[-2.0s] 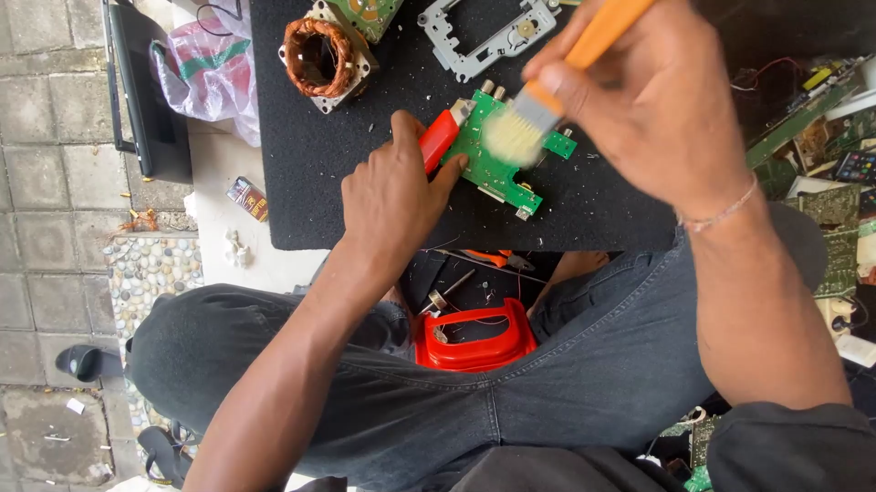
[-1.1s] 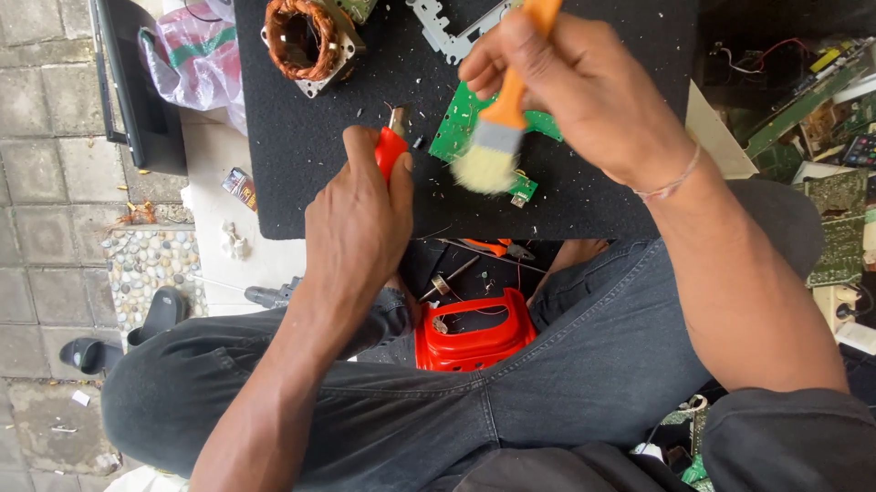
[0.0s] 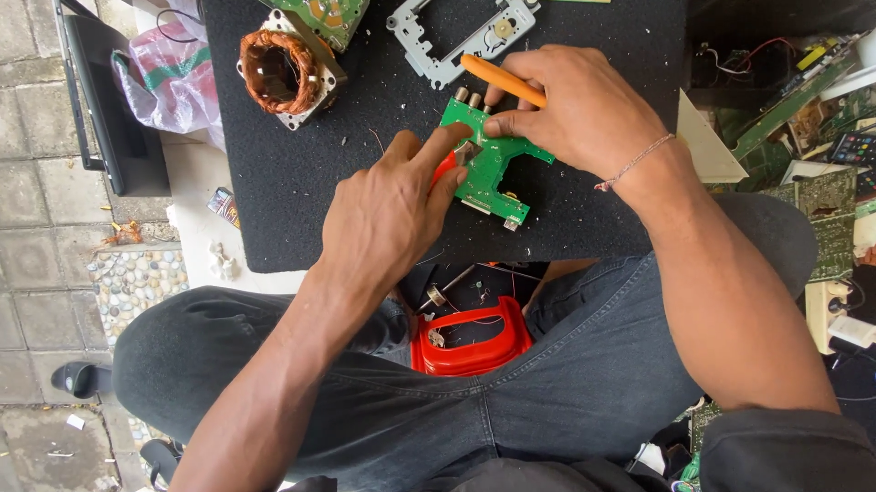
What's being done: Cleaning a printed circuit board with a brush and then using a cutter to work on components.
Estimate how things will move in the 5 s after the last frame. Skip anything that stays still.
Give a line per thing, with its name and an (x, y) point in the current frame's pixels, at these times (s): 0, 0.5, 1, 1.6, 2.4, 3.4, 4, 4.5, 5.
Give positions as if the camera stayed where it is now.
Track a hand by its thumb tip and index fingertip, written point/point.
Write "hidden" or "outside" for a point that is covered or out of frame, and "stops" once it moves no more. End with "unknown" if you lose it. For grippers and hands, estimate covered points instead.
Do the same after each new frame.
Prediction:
orange-handled paintbrush: (513, 86) (517, 76) (515, 68) (513, 68) (516, 76) stops
left hand: (458, 162)/(460, 127) (453, 171)/(458, 146) (455, 169)/(460, 141) (461, 178)/(465, 146) (450, 171)/(448, 143) (470, 184)/(466, 154) (467, 185)/(466, 147) (467, 185)/(467, 151) (472, 190)/(473, 150)
right hand: (492, 131)/(499, 105) (490, 133)/(498, 101) (484, 141)/(497, 102) (485, 140)/(497, 103) (490, 138)/(522, 119) (500, 137)/(523, 100) (500, 133)/(523, 101) (500, 132)/(523, 100) (499, 129)/(522, 88)

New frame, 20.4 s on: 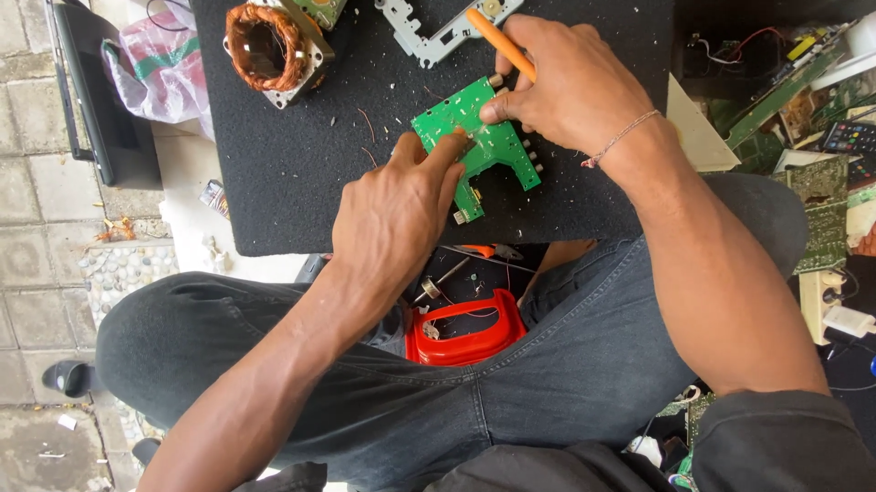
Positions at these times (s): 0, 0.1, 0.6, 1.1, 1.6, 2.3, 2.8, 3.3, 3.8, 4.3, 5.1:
left hand: (454, 165)/(451, 131) (458, 169)/(456, 130) (460, 174)/(458, 135) (457, 170)/(455, 131) (459, 174)/(459, 136) (469, 178)/(469, 140) (459, 168)/(457, 129) (455, 167)/(452, 130) (458, 169)/(455, 132) (461, 175)/(461, 138) (455, 171)/(454, 131)

